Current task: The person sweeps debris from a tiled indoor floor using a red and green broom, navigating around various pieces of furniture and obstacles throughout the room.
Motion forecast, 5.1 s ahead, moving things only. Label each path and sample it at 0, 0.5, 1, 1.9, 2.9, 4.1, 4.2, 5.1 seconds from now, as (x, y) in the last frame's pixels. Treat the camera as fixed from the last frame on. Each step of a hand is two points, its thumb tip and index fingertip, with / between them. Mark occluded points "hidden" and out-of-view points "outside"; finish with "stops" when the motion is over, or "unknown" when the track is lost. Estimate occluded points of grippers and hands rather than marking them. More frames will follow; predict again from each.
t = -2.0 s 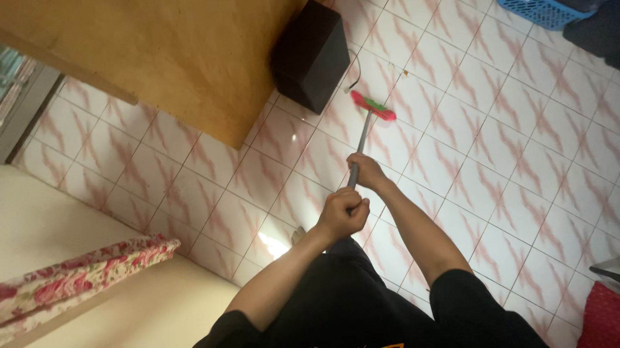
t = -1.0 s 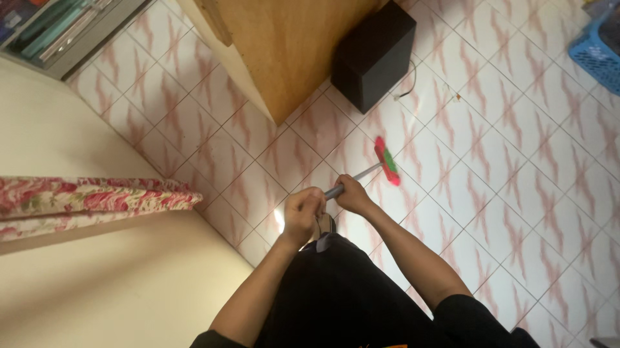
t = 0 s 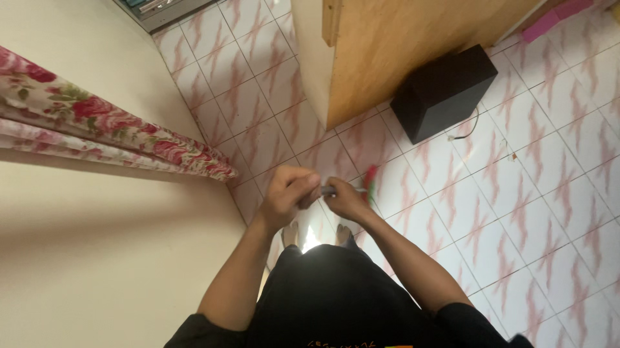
red and green broom with gray handle: (356, 189) (272, 167) (321, 201) (277, 165) (530, 247) (601, 133) (588, 142) (577, 162)
left hand: (312, 177)/(304, 201) (281, 199)/(267, 209) (260, 188)/(251, 204) (290, 226)/(274, 229) (507, 264)/(542, 256) (545, 152)/(552, 160) (540, 165)/(549, 172) (524, 185)/(533, 194)
right hand: (324, 196)/(325, 192) (269, 180)/(271, 183) (301, 199)/(301, 198) (272, 185)/(271, 184) (513, 263)/(509, 268) (600, 147)/(596, 153) (582, 157)/(580, 161) (581, 208)/(579, 206)

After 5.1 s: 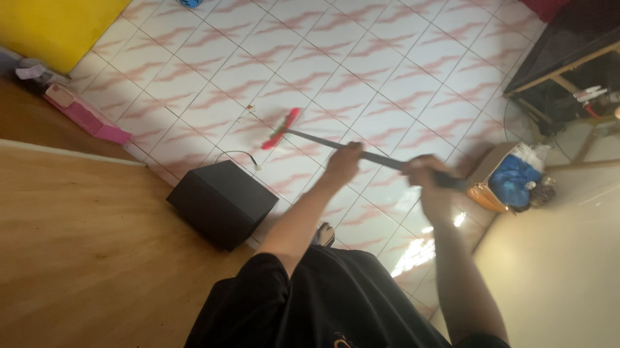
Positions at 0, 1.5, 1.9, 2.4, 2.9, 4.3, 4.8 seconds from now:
red and green broom with gray handle: (332, 145) (206, 82) (267, 44) (289, 6) (310, 46) (403, 154) (374, 117)
left hand: (354, 161)/(360, 152) (232, 103)/(235, 99) (296, 78)/(299, 74) (315, 43)/(327, 33) (319, 84)/(323, 83) (406, 192)/(409, 189) (376, 150)/(382, 143)
right hand: (416, 168)/(414, 169) (245, 90)/(249, 93) (294, 23)/(295, 25) outside (333, 46)/(331, 52) (453, 181)/(444, 190) (433, 157)/(417, 161)

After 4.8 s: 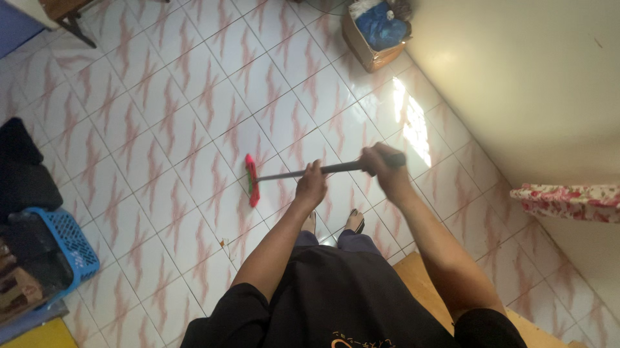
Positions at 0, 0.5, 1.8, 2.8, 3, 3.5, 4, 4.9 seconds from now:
red and green broom with gray handle: (298, 173) (349, 162) (417, 178) (471, 189) (517, 198) (583, 186) (530, 165) (551, 79)
left hand: (327, 172)/(321, 163) (375, 170)/(373, 162) (430, 193)/(432, 188) (478, 214)/(478, 209) (511, 226)/(512, 219) (567, 209)/(577, 205) (504, 191)/(513, 186) (521, 109)/(528, 109)
right hand: (366, 149)/(363, 162) (382, 159)/(387, 173) (446, 177)/(446, 188) (540, 210)/(537, 220) (565, 206)/(563, 215) outside outside/(614, 209) outside

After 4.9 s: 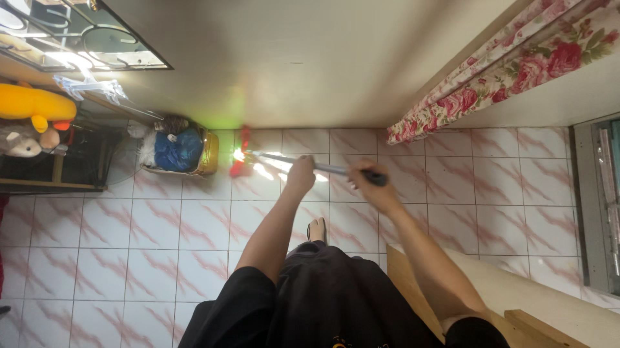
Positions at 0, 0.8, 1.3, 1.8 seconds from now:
red and green broom with gray handle: (293, 161) (394, 157) (363, 159) (288, 180)
left hand: (308, 170)/(312, 165) (405, 178)/(415, 170) (383, 174)/(389, 164) (303, 191)/(304, 184)
right hand: (350, 170)/(350, 177) (434, 171)/(436, 183) (474, 176)/(473, 179) (331, 194)/(335, 200)

